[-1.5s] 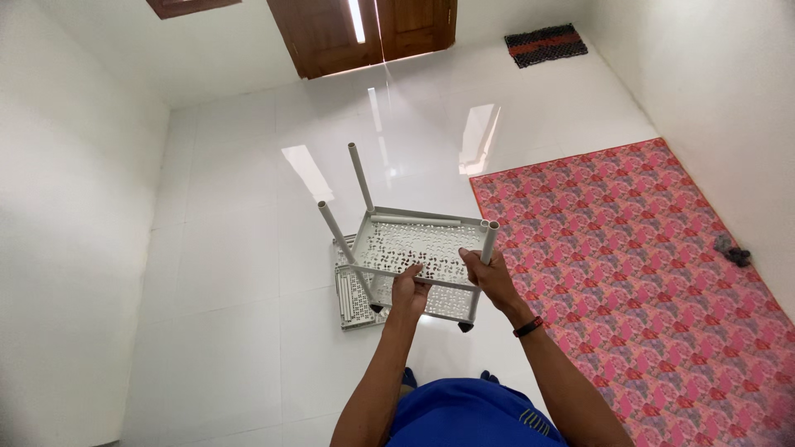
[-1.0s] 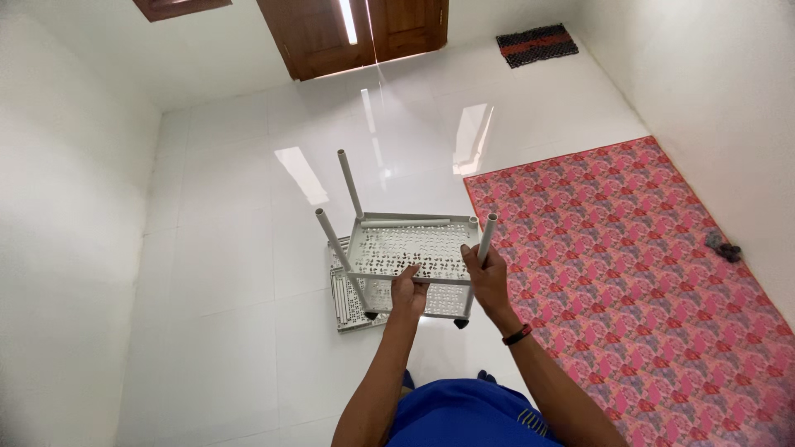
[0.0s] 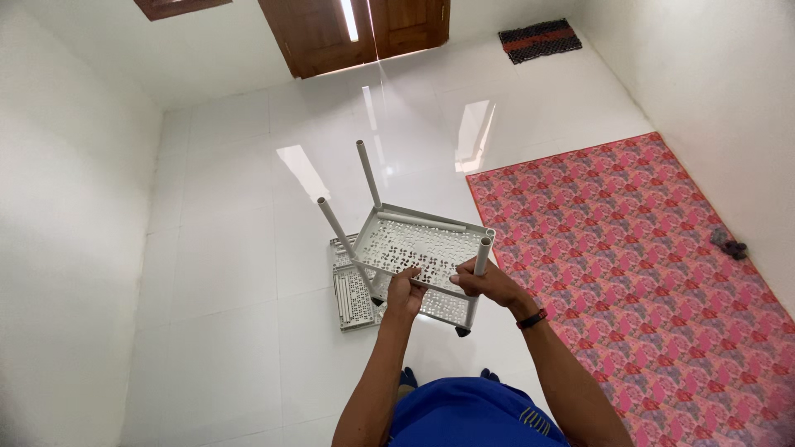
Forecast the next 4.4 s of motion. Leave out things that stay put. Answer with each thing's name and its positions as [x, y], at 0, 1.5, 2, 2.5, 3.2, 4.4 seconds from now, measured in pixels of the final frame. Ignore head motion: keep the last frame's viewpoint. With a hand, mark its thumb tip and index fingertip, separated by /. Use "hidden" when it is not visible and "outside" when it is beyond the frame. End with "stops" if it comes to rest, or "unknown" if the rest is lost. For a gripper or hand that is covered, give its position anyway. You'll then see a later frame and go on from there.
right hand: [451, 277]/[478, 283] [467, 254]/[465, 266] [450, 268]/[470, 286] [461, 255]/[464, 267] [449, 270]/[471, 287] [444, 281]/[468, 292]

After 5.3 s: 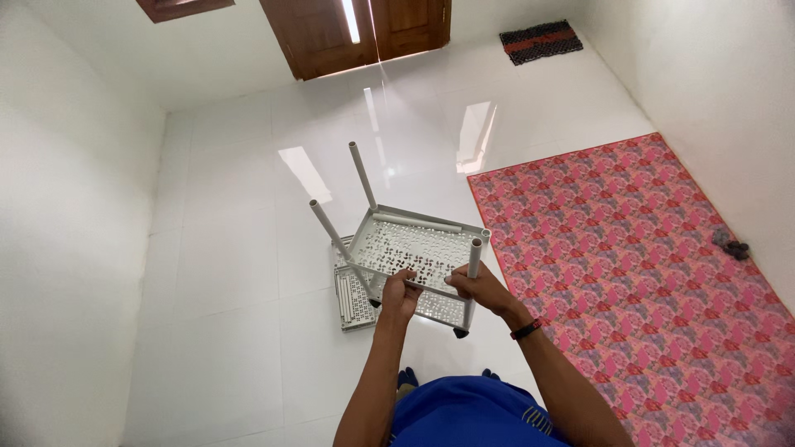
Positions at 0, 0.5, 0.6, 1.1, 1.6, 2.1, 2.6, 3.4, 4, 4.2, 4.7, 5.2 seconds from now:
gray tube: [473, 262] [482, 248] [479, 245] [478, 263] [476, 249] [475, 261] [470, 262] [472, 254] [470, 243] [475, 244] [467, 267] [471, 243]
gray tube: [332, 231] [331, 235] [329, 240] [329, 233] [328, 233] [326, 234] [330, 227] [325, 231] [325, 231] [324, 236] [322, 235] [321, 243]
right hand: [447, 277]/[468, 291] [461, 254]/[467, 271] [466, 252]/[462, 267] [451, 271]/[467, 288] [454, 263]/[462, 276] [445, 266]/[465, 287] [443, 272]/[462, 288] [452, 260]/[466, 284] [454, 252]/[457, 271] [462, 253]/[457, 262] [438, 280]/[464, 291] [455, 255]/[455, 265]

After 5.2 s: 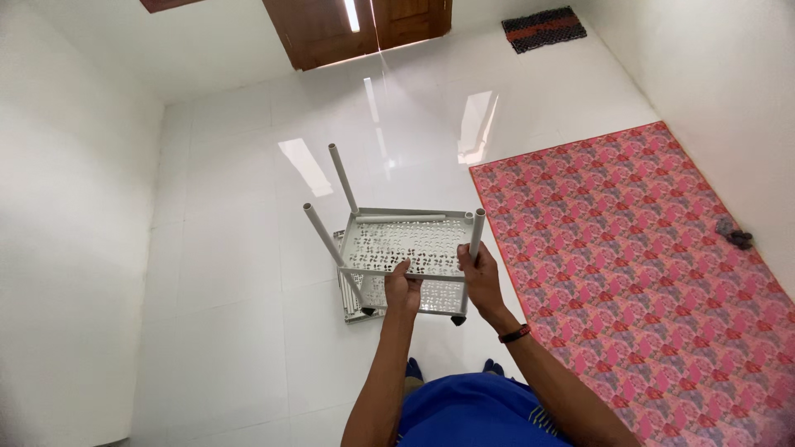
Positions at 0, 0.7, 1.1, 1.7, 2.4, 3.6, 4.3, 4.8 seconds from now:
gray plastic rolling cart: [407, 252] [419, 242] [412, 239] [426, 241] [414, 239] [434, 246] stops
gray tube: [476, 236] [480, 255] [479, 232] [474, 248] [482, 233] [478, 242] [489, 211] [475, 230]
gray tube: [324, 236] [334, 221] [330, 218] [341, 207] [335, 210] [361, 200] stops
left hand: [407, 260]/[403, 254] [414, 257]/[411, 246] [413, 249]/[406, 240] [419, 250]/[417, 244] [413, 250]/[410, 240] [427, 255]/[428, 248] stops
right hand: [461, 248]/[460, 258] [451, 273]/[478, 276] [462, 238]/[465, 255] [450, 266]/[474, 276] [463, 241]/[469, 262] [453, 263]/[474, 278] [494, 218]/[479, 226] [480, 229]/[462, 228]

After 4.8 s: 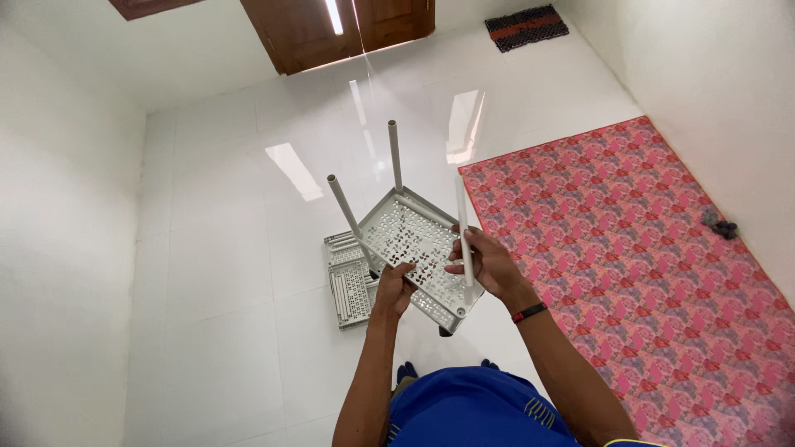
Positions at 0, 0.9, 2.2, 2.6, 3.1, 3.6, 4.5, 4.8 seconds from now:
gray plastic rolling cart: [421, 251] [417, 245] [403, 235] [418, 232] [444, 237] [455, 244] [432, 213] [434, 219]
gray tube: [465, 233] [442, 225] [414, 201] [432, 201] [453, 206] [453, 212] [418, 187] [415, 194]
gray tube: [345, 207] [331, 216] [308, 234] [333, 227] [375, 241] [407, 267] [454, 237] [467, 238]
left hand: [412, 264]/[414, 254] [412, 255]/[409, 244] [403, 244]/[393, 236] [400, 246]/[418, 244] [356, 260]/[374, 279] [400, 263]/[419, 277] [438, 257]/[452, 260] [445, 263]/[460, 262]
right hand: [470, 232]/[452, 231] [479, 243]/[483, 224] [461, 252]/[478, 234] [487, 241]/[488, 219] [518, 236]/[513, 221] [528, 223]/[519, 211] [447, 270]/[443, 232] [450, 242]/[451, 256]

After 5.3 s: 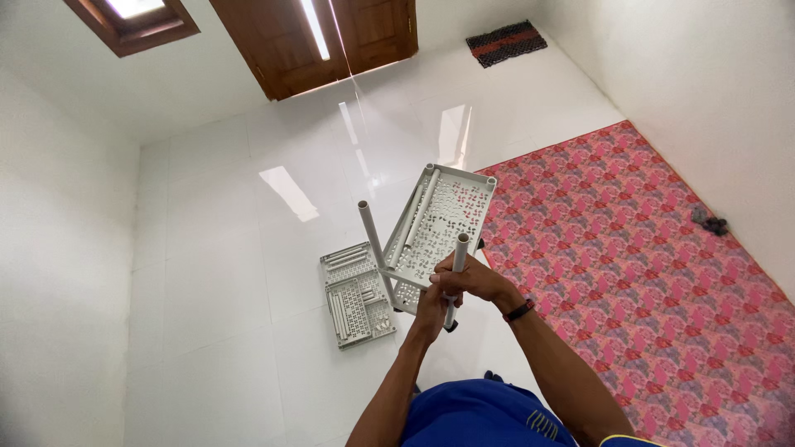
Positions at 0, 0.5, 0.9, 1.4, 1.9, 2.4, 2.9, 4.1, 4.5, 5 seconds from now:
gray tube: [460, 258] [455, 248] [457, 255] [454, 256] [452, 258] [451, 256] [446, 266] [444, 256] [442, 250] [446, 257]
right hand: [433, 275]/[455, 288] [442, 257]/[440, 270] [430, 276]/[450, 289] [437, 261]/[443, 276] [431, 280]/[455, 284] [436, 259]/[440, 279] [424, 282]/[449, 289] [417, 278]/[444, 285] [426, 259]/[430, 269] [420, 279]/[445, 287]

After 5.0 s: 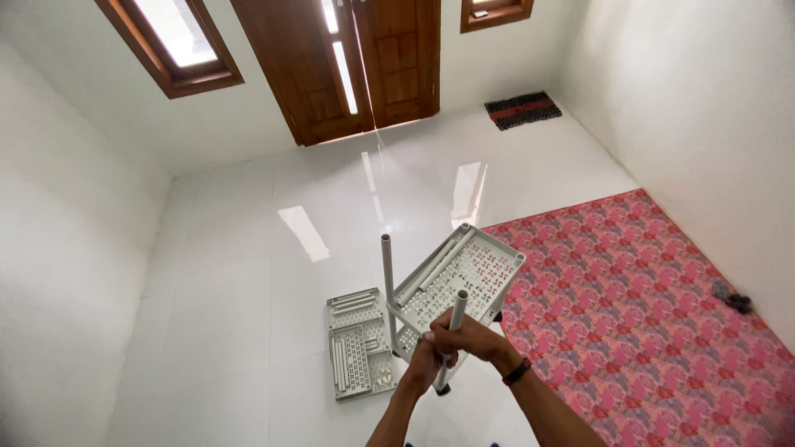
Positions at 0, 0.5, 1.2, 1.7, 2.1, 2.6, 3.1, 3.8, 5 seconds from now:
right hand: [429, 334]/[453, 346] [435, 312]/[447, 337] [441, 314]/[441, 328] [429, 335]/[454, 344] [436, 324]/[434, 334] [429, 342]/[458, 347] [432, 319]/[443, 343] [434, 325]/[433, 330] [435, 321]/[437, 336]

